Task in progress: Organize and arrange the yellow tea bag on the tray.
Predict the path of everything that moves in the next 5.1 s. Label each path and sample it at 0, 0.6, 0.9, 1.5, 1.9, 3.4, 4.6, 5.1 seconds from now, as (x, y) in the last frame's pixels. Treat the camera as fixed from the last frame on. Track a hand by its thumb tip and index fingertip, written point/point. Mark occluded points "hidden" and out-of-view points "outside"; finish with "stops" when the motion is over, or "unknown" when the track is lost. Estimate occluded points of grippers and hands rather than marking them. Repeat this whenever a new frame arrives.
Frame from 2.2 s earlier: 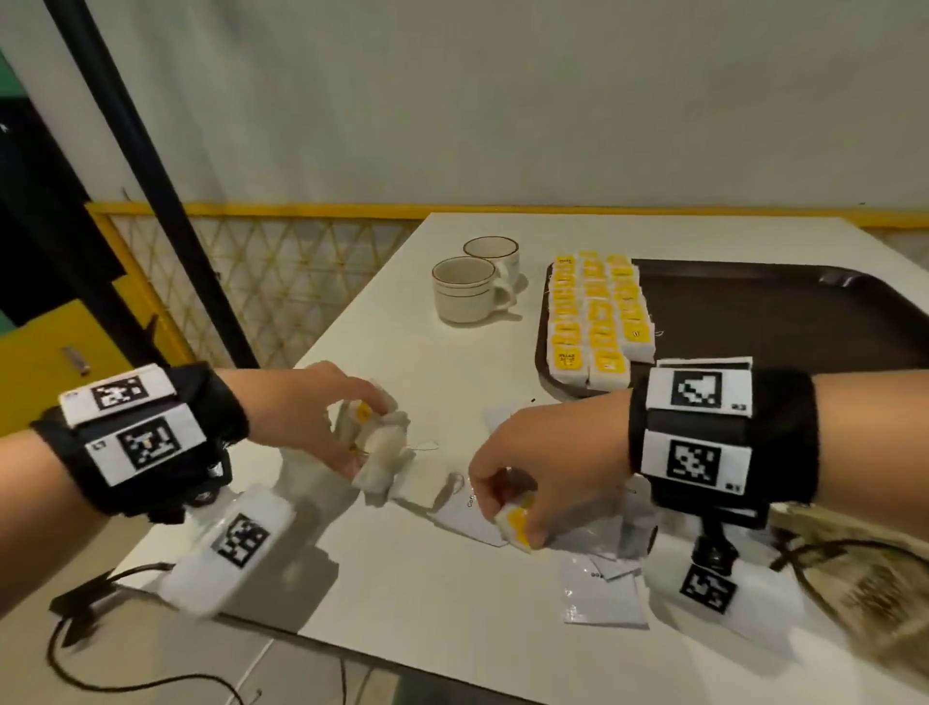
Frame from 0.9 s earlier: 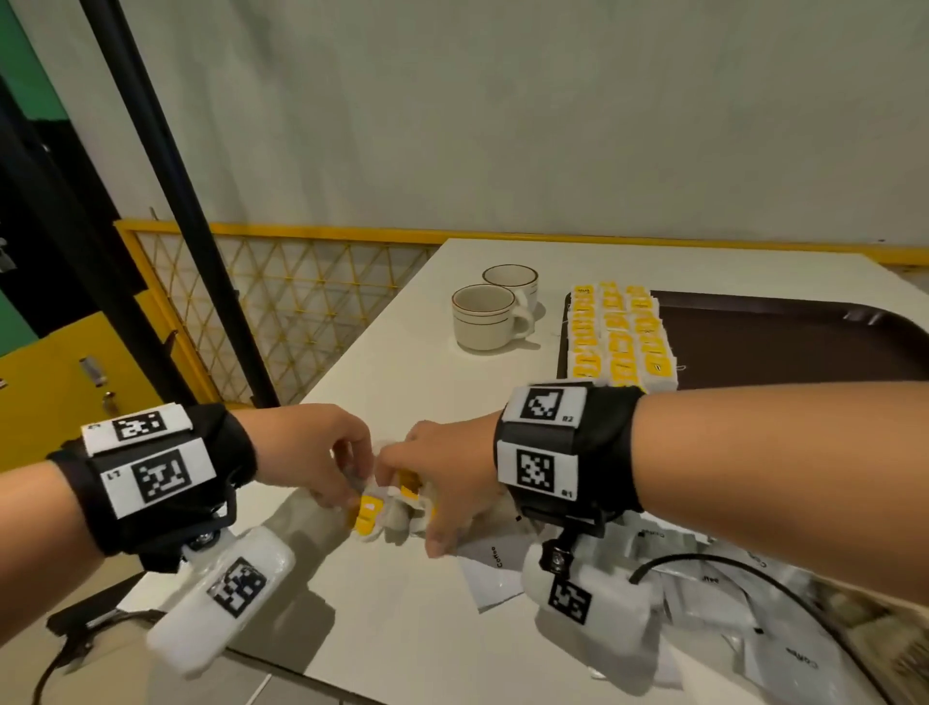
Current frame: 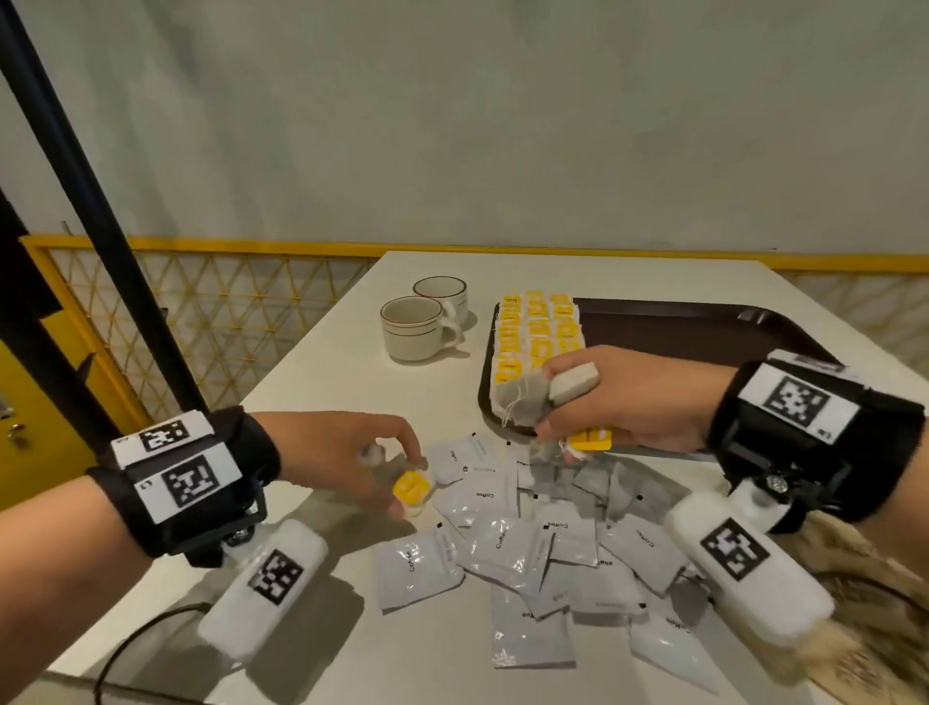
tea bag with yellow tag: (374, 456) (387, 459) (425, 404) (557, 380) (567, 367) (596, 395) (571, 370) (576, 387)
tea bag with yellow tag: (412, 490) (382, 492) (437, 422) (614, 346) (625, 394) (615, 388) (660, 377) (588, 379)
tea bag with yellow tag: (588, 440) (633, 478) (636, 481) (614, 475) stops
left hand: (413, 504)/(416, 476) (398, 503)/(410, 474) (460, 415)/(436, 401) (565, 368)/(578, 356) (560, 368)/(567, 346) (587, 367)/(601, 368) (561, 361)/(558, 352) (570, 373)/(558, 344)
right hand: (540, 438)/(526, 417) (575, 475)/(576, 453) (565, 464)/(563, 448) (602, 353)/(602, 349) (622, 387)/(608, 371) (608, 382)/(608, 349) (644, 374)/(636, 353) (585, 382)/(584, 335)

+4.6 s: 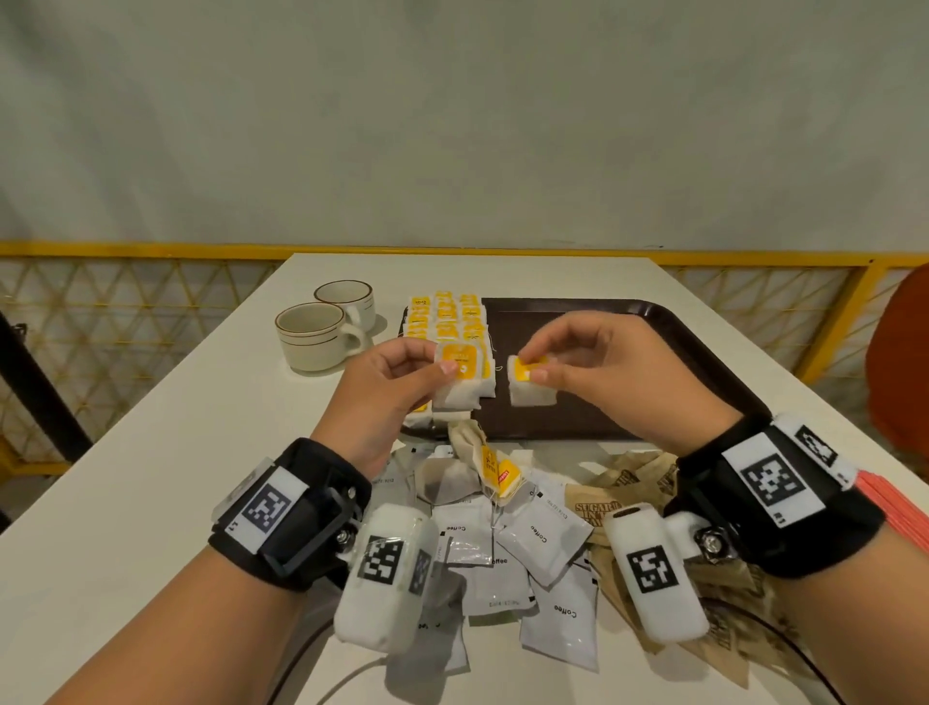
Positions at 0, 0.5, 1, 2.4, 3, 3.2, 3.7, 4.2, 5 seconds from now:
tea bag with yellow tag: (462, 374) (464, 391) (431, 366) (438, 371) (445, 386) (453, 388) (458, 401) (441, 391) (437, 388)
tea bag with yellow tag: (530, 379) (466, 385) hidden hidden hidden hidden hidden hidden hidden
tea bag with yellow tag: (501, 474) (501, 474) (501, 474) (541, 453) (544, 463) (481, 440) (467, 387) (441, 377) (440, 380)
left hand: (453, 366)/(449, 356) (457, 378)/(446, 349) (428, 352)/(419, 327) (433, 361)/(426, 342) (443, 371)/(436, 355) (454, 380)/(446, 363) (465, 379)/(463, 356) (440, 374)/(429, 349) (433, 371)/(419, 341)
right hand: (526, 375)/(518, 355) (472, 386)/(471, 339) (491, 440)/(493, 418) (529, 432)/(541, 421) (537, 447)/(492, 411) (491, 422)/(474, 393) (468, 382)/(468, 348) (503, 471)/(499, 468) (485, 430)/(485, 395)

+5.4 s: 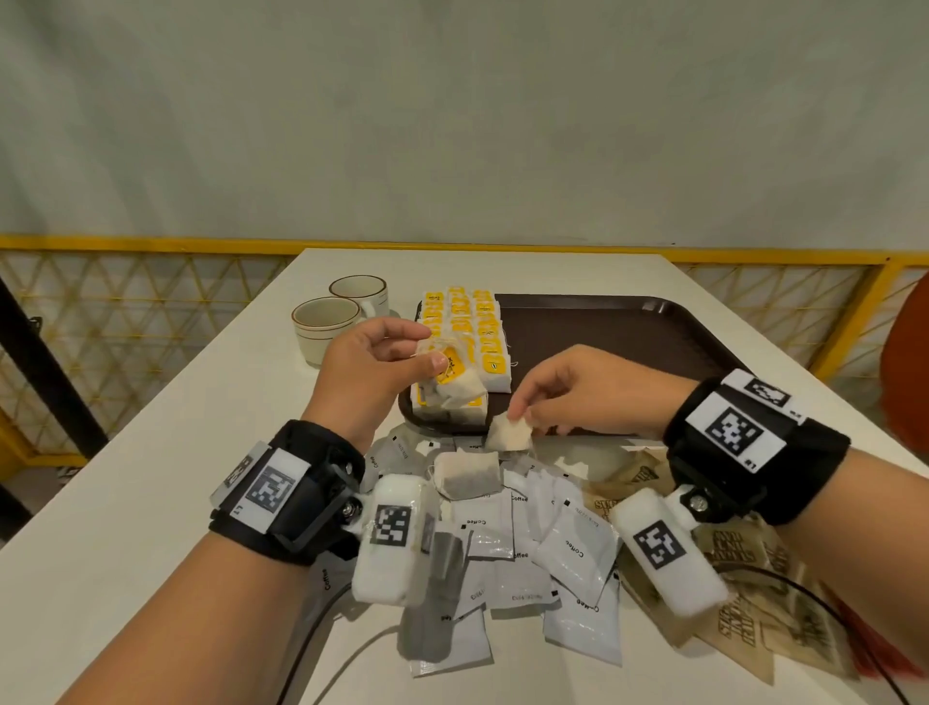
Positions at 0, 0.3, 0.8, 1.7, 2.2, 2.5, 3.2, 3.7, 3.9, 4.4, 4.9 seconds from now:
tea bag with yellow tag: (451, 375) (454, 370) (455, 390) (430, 368) (437, 376) (439, 375) (446, 382) (482, 384) (509, 387) (515, 394) (498, 396)
tea bag with yellow tag: (508, 433) (486, 412) (458, 375) (428, 358) (435, 366) (438, 366) (445, 373) (484, 376) (511, 379) (514, 387) hidden
tea bag with yellow tag: (467, 474) (467, 474) (467, 474) (532, 442) (530, 394) (518, 373) (496, 384) hidden hidden hidden hidden
left hand: (445, 361)/(430, 333) (456, 367)/(439, 338) (452, 364)/(440, 331) (422, 345)/(408, 319) (431, 353)/(417, 329) (433, 354)/(419, 330) (442, 362)/(428, 339) (482, 366)/(468, 344) (509, 371)/(503, 349) (500, 361)/(502, 354) (508, 356)/(506, 360)
right hand: (528, 416)/(508, 421) (489, 393)/(489, 387) (468, 364)/(481, 350) (499, 424)/(519, 428) (542, 380)/(539, 373) (516, 357)/(516, 352) (508, 400)/(502, 400) (528, 386)/(502, 396) (547, 367)/(526, 377) (524, 407)/(531, 378) (521, 409)/(525, 381)

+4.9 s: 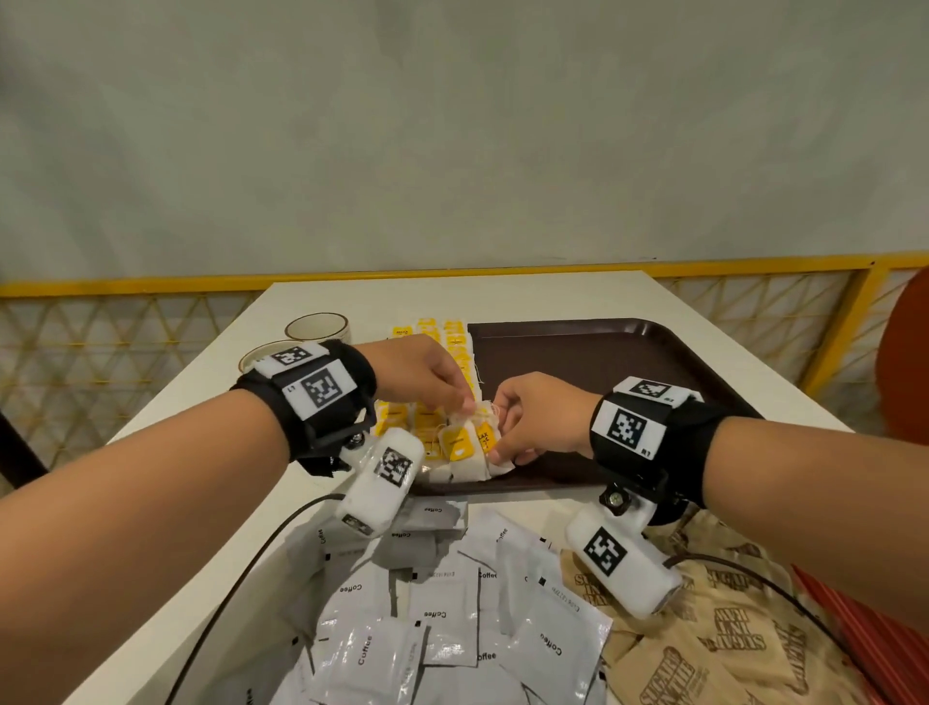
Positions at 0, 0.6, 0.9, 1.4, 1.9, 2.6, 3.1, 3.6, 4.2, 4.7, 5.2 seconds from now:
left hand: (474, 402)/(473, 406) (454, 388)/(453, 393) (455, 449)/(448, 428) (466, 448)/(456, 442) (476, 457)/(475, 438) (437, 394)/(418, 368) (453, 387)/(458, 388) (458, 384)/(452, 381) (454, 374)/(442, 376) (456, 358)/(437, 359) (454, 346)/(430, 346)
right hand: (492, 460)/(495, 428) (507, 444)/(508, 434) (496, 454)/(506, 431) (490, 477)/(499, 433) (487, 455)/(494, 422) (524, 438)/(520, 423) (474, 469)/(497, 438) (496, 410)/(493, 403) (465, 393)/(483, 391) (469, 398)/(478, 386) (470, 394)/(476, 379)

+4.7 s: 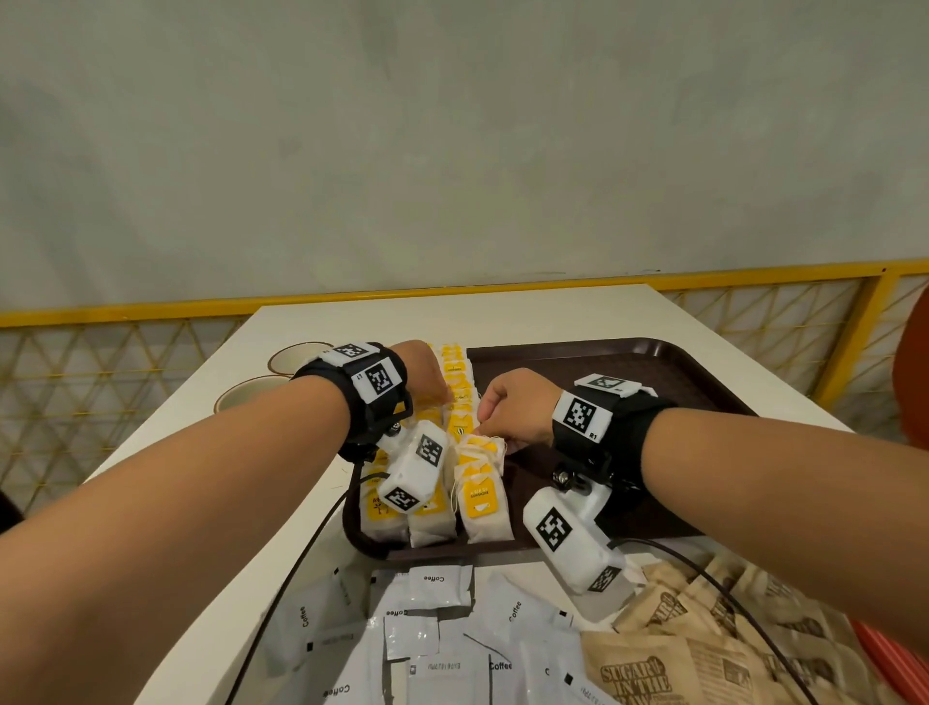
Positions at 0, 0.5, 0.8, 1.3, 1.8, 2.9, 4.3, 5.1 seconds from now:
left hand: (455, 390)/(434, 389) (453, 377)/(427, 376) (458, 394)/(436, 387) (455, 432)/(452, 431) (471, 467)/(463, 466) (466, 440)/(465, 444) (457, 443)/(458, 443) (454, 434)/(455, 436)
right hand: (471, 436)/(481, 424) (472, 431)/(478, 415) (471, 428)/(479, 418) (496, 456)/(486, 434) (499, 415)/(495, 408) (503, 423)/(499, 430) (490, 435)/(484, 418) (490, 431)/(486, 424)

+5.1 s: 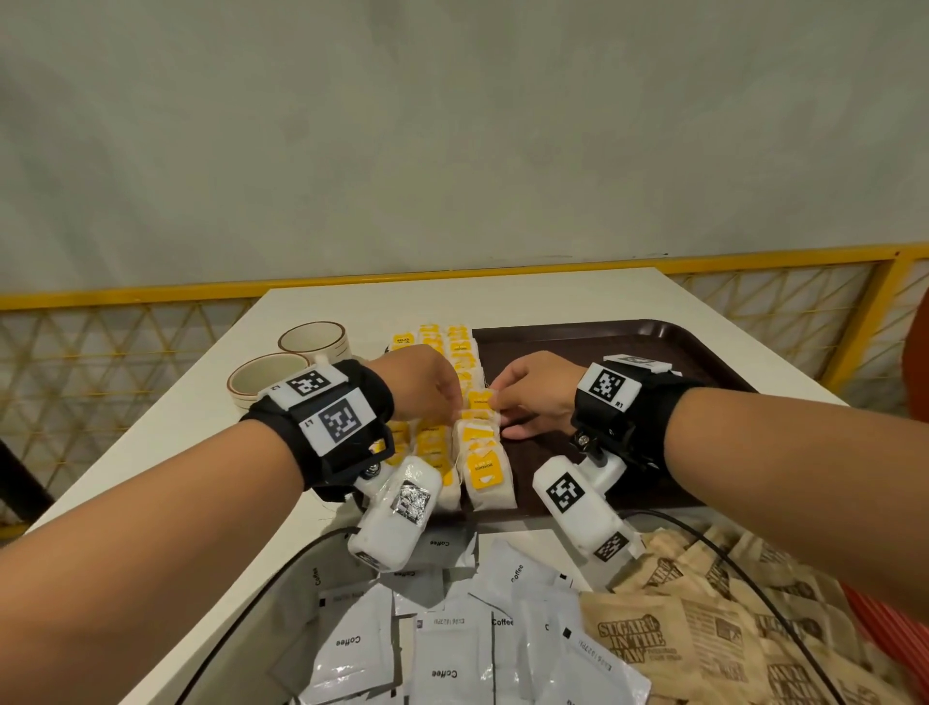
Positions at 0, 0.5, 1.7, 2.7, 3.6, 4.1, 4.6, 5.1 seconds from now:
left hand: (459, 410)/(460, 411) (474, 407)/(461, 410) (468, 394)/(450, 397) (475, 413)/(472, 416) (460, 420)/(456, 426) (475, 403)/(452, 416) (472, 448)/(465, 457) (458, 437)/(451, 445)
right hand: (495, 408)/(490, 400) (495, 400)/(491, 393) (494, 395)/(505, 400) (498, 444)/(487, 432) (502, 474)/(491, 450) (487, 466)/(489, 454) (513, 442)/(513, 433) (517, 428)/(508, 432)

